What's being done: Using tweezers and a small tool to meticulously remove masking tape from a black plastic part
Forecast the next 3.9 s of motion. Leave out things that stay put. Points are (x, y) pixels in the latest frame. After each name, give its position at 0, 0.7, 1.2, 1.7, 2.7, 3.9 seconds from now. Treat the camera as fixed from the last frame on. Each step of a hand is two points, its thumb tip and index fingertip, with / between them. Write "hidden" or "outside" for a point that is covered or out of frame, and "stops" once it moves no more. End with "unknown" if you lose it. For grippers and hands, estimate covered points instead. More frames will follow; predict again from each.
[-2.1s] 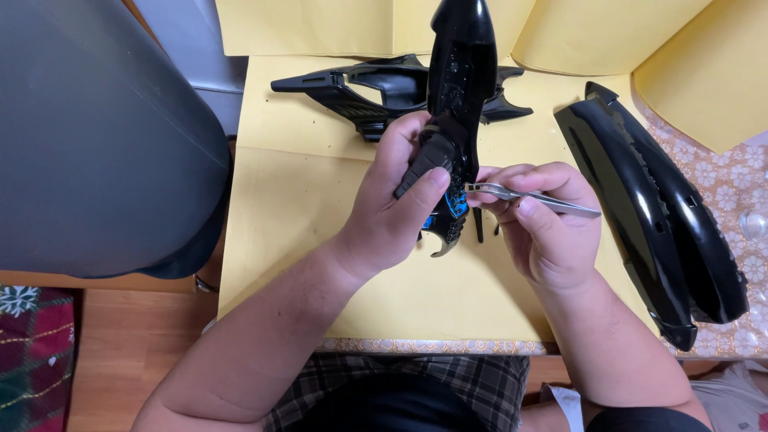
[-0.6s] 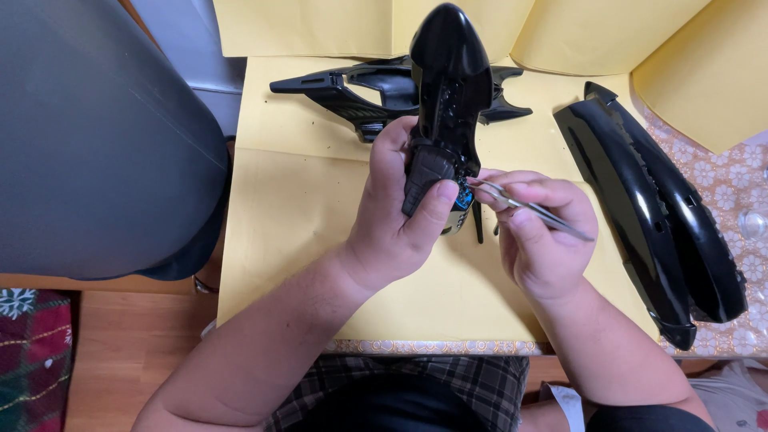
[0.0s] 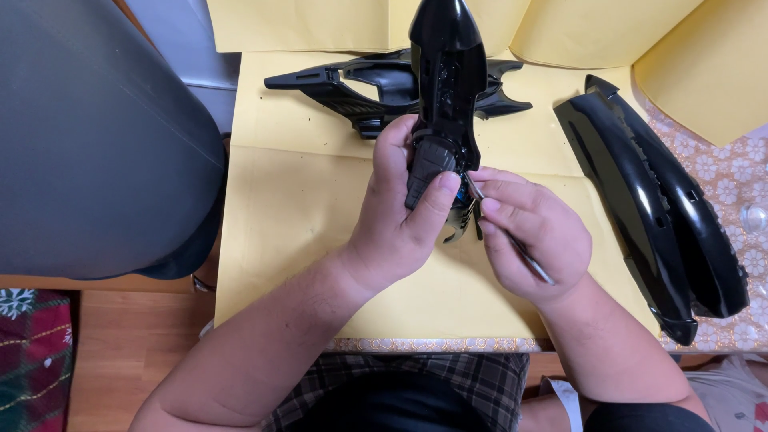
glossy black model cockpit part with blue details: (446, 118) (453, 118) (449, 115) (447, 115) (448, 116) (416, 149)
silver metal tweezers: (509, 234) (513, 235) (482, 220) (479, 217) (482, 215) (537, 162)
left hand: (448, 178)/(419, 122) (452, 180)/(422, 123) (451, 176)/(421, 123) (449, 176)/(422, 123) (447, 173)/(429, 126) (424, 159)/(412, 146)
right hand: (491, 223)/(488, 206) (491, 222)/(488, 207) (475, 212)/(474, 206) (470, 210)/(472, 207) (484, 221)/(478, 208) (554, 164)/(534, 154)

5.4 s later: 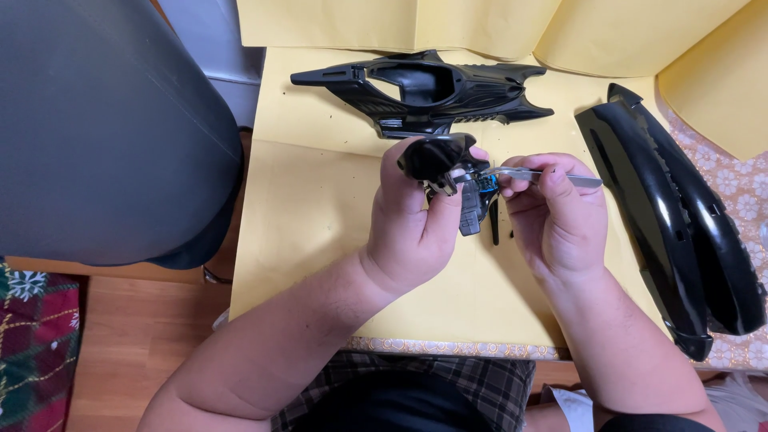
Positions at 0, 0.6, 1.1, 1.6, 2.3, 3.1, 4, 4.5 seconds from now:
left hand: (449, 173)/(452, 148) (457, 180)/(476, 157) (459, 183)/(478, 160) (456, 184)/(477, 161) (450, 168)/(469, 153) (454, 178)/(471, 159) (452, 169)/(472, 158) (458, 176)/(479, 161)

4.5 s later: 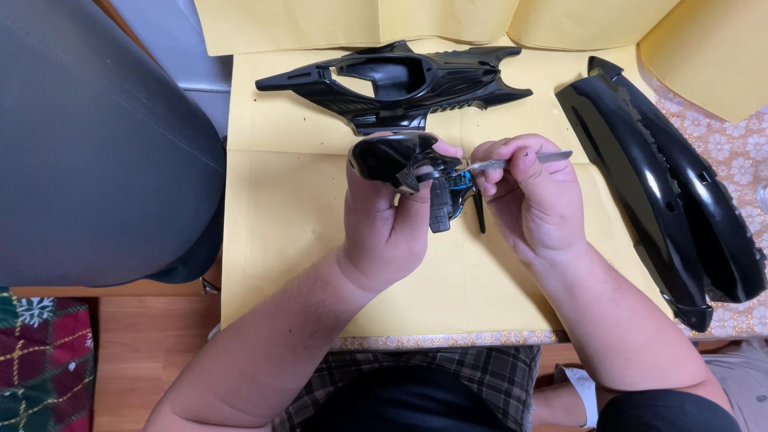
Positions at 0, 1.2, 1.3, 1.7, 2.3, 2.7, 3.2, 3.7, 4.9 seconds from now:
glossy black model cockpit part with blue details: (409, 169) (411, 172) (411, 172) (412, 173) (410, 174) (412, 176) (413, 175) (412, 173) (404, 153)
silver metal tweezers: (512, 162) (510, 161) (510, 161) (510, 163) (509, 162) (509, 163) (510, 164) (512, 167) (518, 177)
right hand: (521, 153)/(502, 158) (524, 150)/(498, 174) (524, 151)/(498, 165) (520, 153)/(500, 163) (524, 148)/(499, 163) (520, 153)/(496, 163) (522, 153)/(500, 165) (521, 163)/(499, 167) (500, 178)/(498, 169)

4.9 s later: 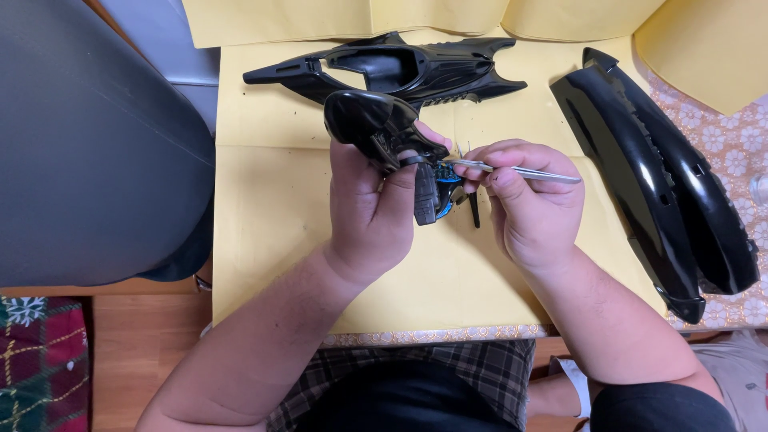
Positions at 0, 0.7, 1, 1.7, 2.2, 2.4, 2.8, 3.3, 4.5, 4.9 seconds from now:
glossy black model cockpit part with blue details: (397, 148) (402, 151) (406, 158) (404, 155) (405, 153) stops
left hand: (411, 150)/(433, 142) (420, 162)/(431, 142) (418, 162)/(438, 147) (414, 159)/(435, 145) (417, 165)/(430, 140) (418, 160)/(433, 143) (420, 162)/(427, 139) (422, 162)/(432, 142) (415, 160)/(419, 133) (415, 159)/(422, 135)
right hand: (495, 173)/(493, 164) (497, 177)/(494, 168) (502, 174)/(496, 169) (508, 163)/(495, 157) (504, 170)/(495, 164) (508, 167)/(498, 160) (504, 173)/(497, 164) (506, 173)/(495, 169) (509, 170)/(499, 167) (512, 165)/(502, 159)

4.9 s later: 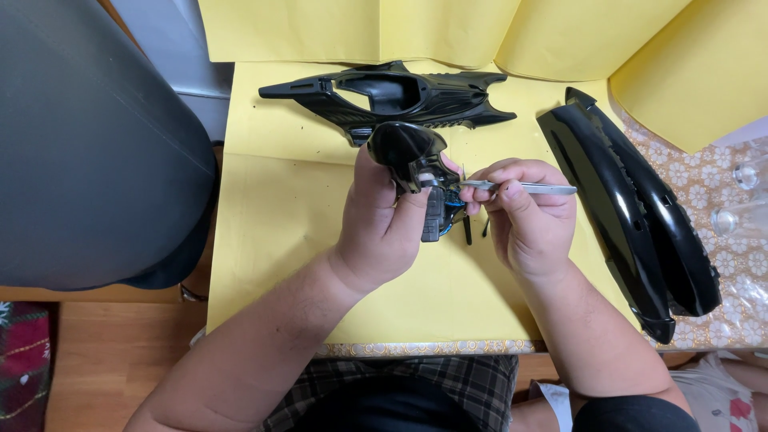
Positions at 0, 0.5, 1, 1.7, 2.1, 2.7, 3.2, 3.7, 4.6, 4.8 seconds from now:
silver metal tweezers: (516, 187) (512, 185) (511, 186) (514, 188) (514, 192) (512, 191) (512, 190) (512, 190) (548, 191) (558, 178)
right hand: (507, 185)/(498, 179) (506, 184)/(498, 175) (503, 184)/(497, 178) (501, 186)/(494, 179) (501, 189)/(492, 186) (498, 191)/(489, 183) (499, 189)/(490, 181) (498, 190)/(489, 184) (540, 182)/(525, 181) (552, 173)/(538, 162)

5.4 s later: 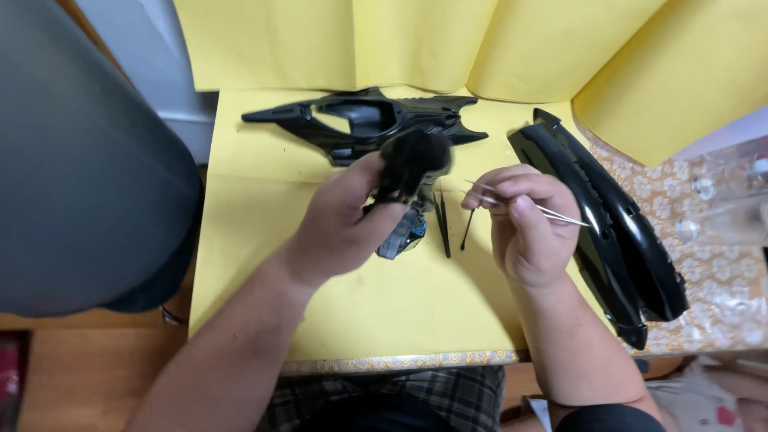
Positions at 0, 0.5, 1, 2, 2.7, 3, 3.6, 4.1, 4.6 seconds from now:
glossy black model cockpit part with blue details: (407, 182) (423, 176) (433, 177) (417, 160) (417, 160) (421, 163) (422, 163) (416, 161) (426, 167)
silver metal tweezers: (528, 205) (491, 239) (490, 230) (477, 224) (478, 232) (479, 233) (485, 228) (486, 217) (488, 215)
left hand: (403, 200)/(410, 170) (411, 193)/(422, 155) (415, 201)/(429, 157) (403, 182)/(416, 144) (402, 182)/(419, 150) (406, 187)/(420, 148) (404, 186)/(420, 148) (402, 184)/(415, 146) (409, 189)/(420, 151)
right hand: (515, 202)/(501, 191) (467, 244)/(464, 232) (469, 233)/(468, 223) (454, 233)/(458, 214) (450, 238)/(456, 225) (451, 242)/(457, 226) (461, 243)/(462, 223) (463, 230)/(463, 211) (466, 221)/(464, 210)

